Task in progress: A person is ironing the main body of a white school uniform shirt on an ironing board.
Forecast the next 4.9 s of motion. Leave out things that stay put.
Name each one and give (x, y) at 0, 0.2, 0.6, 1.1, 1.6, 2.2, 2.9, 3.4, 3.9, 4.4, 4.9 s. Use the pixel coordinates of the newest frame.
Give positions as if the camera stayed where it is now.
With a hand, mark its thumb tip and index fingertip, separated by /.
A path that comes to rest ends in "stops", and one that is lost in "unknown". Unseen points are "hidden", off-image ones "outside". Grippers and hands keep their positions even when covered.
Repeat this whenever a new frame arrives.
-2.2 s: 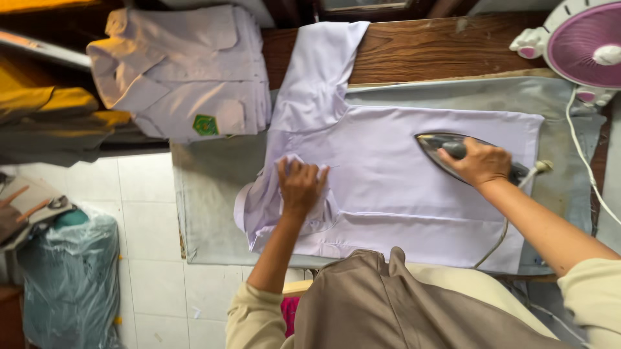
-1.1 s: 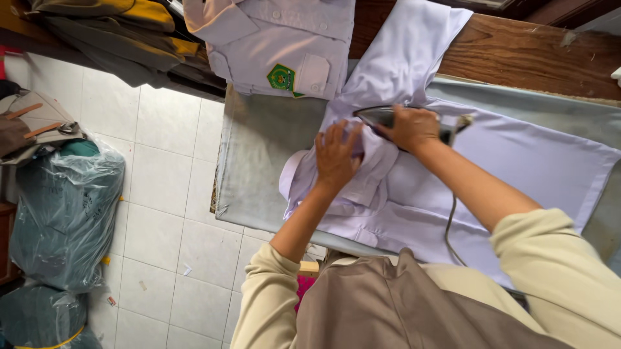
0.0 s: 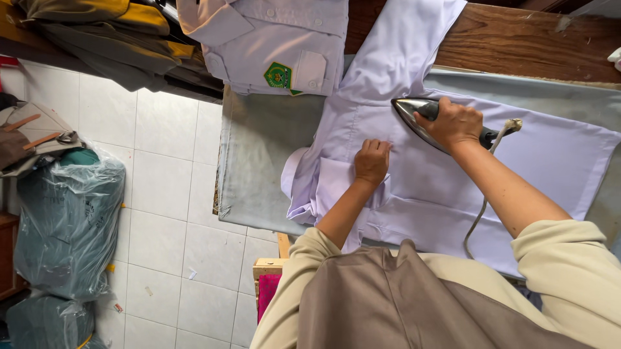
grey electric iron: (439, 123) (435, 120) (357, 127) (343, 139) (374, 155) (412, 161) (500, 181) outside outside outside outside
white long-sleeved uniform shirt: (432, 174) (431, 172) (431, 172) (434, 169) (437, 168) (439, 166) (439, 166) (439, 166) (439, 166) (450, 177) (444, 170)
left hand: (394, 149)/(388, 153) (382, 160)/(378, 163) (295, 182)/(270, 171) (301, 163)/(287, 158) (312, 146)/(305, 145) (306, 147)/(304, 146) (379, 153)/(377, 129) (381, 153)/(379, 128) (381, 154)/(379, 129) (357, 228)/(324, 211) (344, 254)/(326, 255)
right hand: (413, 122)/(445, 120) (415, 121)/(444, 119) (340, 139)/(366, 130) (343, 148)/(366, 142) (367, 169)/(389, 160) (384, 183)/(403, 175) (458, 195)/(483, 190) (575, 158)/(610, 173) (575, 190)/(604, 206) outside (586, 184)/(591, 183)

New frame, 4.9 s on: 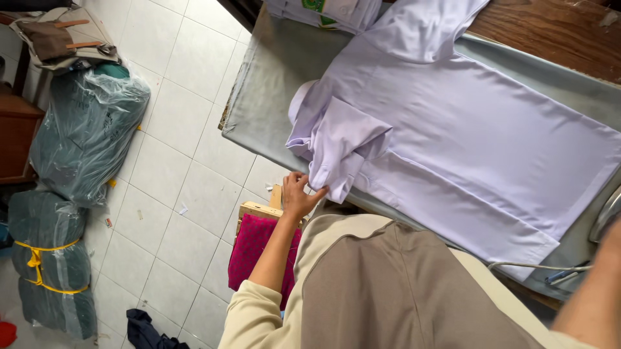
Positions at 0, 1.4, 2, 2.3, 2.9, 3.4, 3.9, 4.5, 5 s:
white long-sleeved uniform shirt: (446, 145) (433, 149) (442, 147) (444, 146) (440, 145) (442, 147) (439, 145) (442, 146) (444, 151)
left hand: (328, 194)/(311, 192) (338, 156)/(341, 165) (328, 157)/(329, 153) (321, 157)/(322, 151) (339, 166)/(335, 166) (332, 164)/(329, 164) (325, 157)/(326, 161) (322, 160)/(316, 159) (360, 173)/(368, 153)
right hand: (582, 184)/(587, 184) (529, 189)/(529, 185) (504, 234)/(523, 230) (510, 230)/(524, 224) (433, 170)/(439, 167) (453, 252)/(448, 240) (399, 145)/(407, 143) (396, 129)/(408, 124) (494, 215)/(518, 233)

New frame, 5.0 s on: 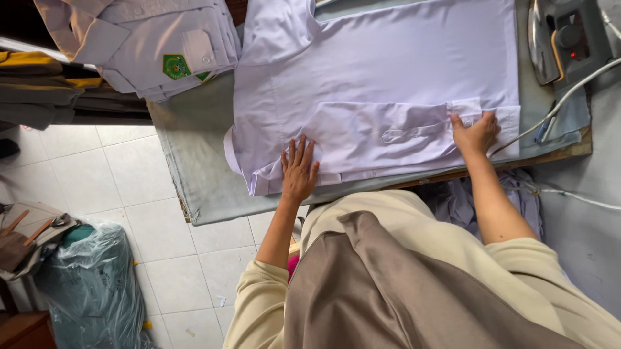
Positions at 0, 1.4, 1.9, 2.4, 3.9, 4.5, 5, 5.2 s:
grey electric iron: (563, 44) (572, 22) (556, 33) (544, 41) (315, 152) (319, 133) (322, 121) (325, 110)
left hand: (320, 167)/(314, 146) (309, 165)/(309, 144) (278, 180)/(280, 184) (267, 180)/(273, 180) (264, 178)/(269, 184) (263, 179)/(268, 186) stops
right hand: (453, 116)/(484, 116) (565, 41)/(585, 36) unknown

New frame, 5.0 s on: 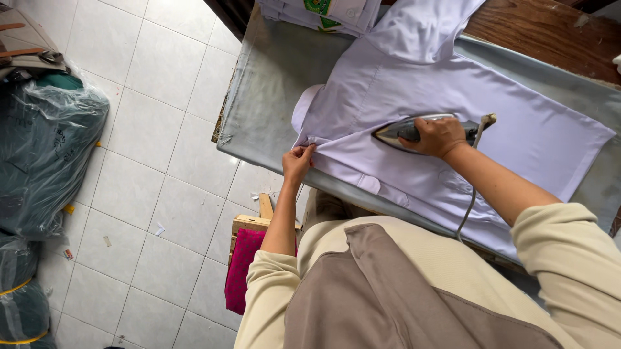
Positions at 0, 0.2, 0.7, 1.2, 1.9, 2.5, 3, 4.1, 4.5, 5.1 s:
grey electric iron: (422, 134) (426, 126) (435, 192) (465, 193) (474, 160) (447, 157) (518, 149) (608, 204) stops
white long-sleeved uniform shirt: (451, 134) (445, 139) (446, 140) (446, 140) (446, 140) (446, 140) (446, 140) (469, 145) (468, 142) (441, 167)
left hand: (314, 151)/(313, 158) (315, 152)/(314, 158) (355, 163)/(352, 141) (373, 167)/(378, 141) (389, 164)/(390, 138) (379, 169)/(375, 143) (377, 169)/(374, 142) (430, 8)/outside (441, 0)/outside (369, 113)/(355, 112)
right hand: (401, 145)/(423, 133) (407, 114)/(433, 115) (415, 195)/(440, 200) (449, 187)/(473, 192) (450, 169)/(474, 164) (418, 159)/(443, 156) (506, 138)/(527, 147) (605, 155)/(615, 161) (573, 141)/(586, 135) (536, 220)/(535, 207)

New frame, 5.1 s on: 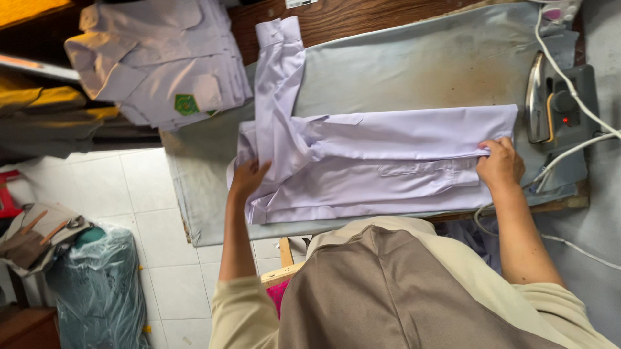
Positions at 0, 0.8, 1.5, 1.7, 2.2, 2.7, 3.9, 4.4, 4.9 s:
left hand: (271, 167)/(267, 167) (299, 236)/(304, 238) (251, 181)/(233, 170) (252, 168)/(246, 164) (249, 171)/(249, 171) (258, 180)/(263, 178) (228, 196)/(229, 198) (269, 203)/(266, 200) (280, 160)/(275, 167)
right hand: (487, 163)/(479, 152) (472, 162)/(464, 154) (469, 162)/(464, 155) (423, 176)/(413, 167) (338, 183)/(337, 179) (370, 145)/(369, 149) (332, 230)/(327, 219) (328, 213)/(331, 181) (328, 232)/(321, 227)

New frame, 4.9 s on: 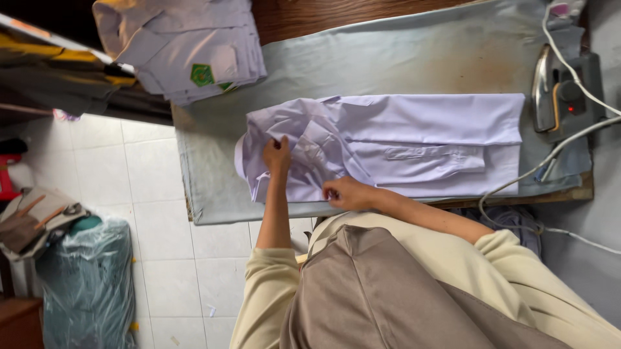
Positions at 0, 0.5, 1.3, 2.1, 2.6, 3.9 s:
left hand: (287, 139)/(282, 147) (267, 154)/(270, 162) (261, 123)/(257, 139) (258, 117)/(247, 122) (342, 129)/(345, 106) (348, 133)/(344, 108)
right hand: (332, 208)/(325, 203) (482, 139)/(473, 136) (476, 154)/(475, 147) (423, 94)/(435, 96) (446, 104)/(453, 95) (461, 102)/(484, 78)

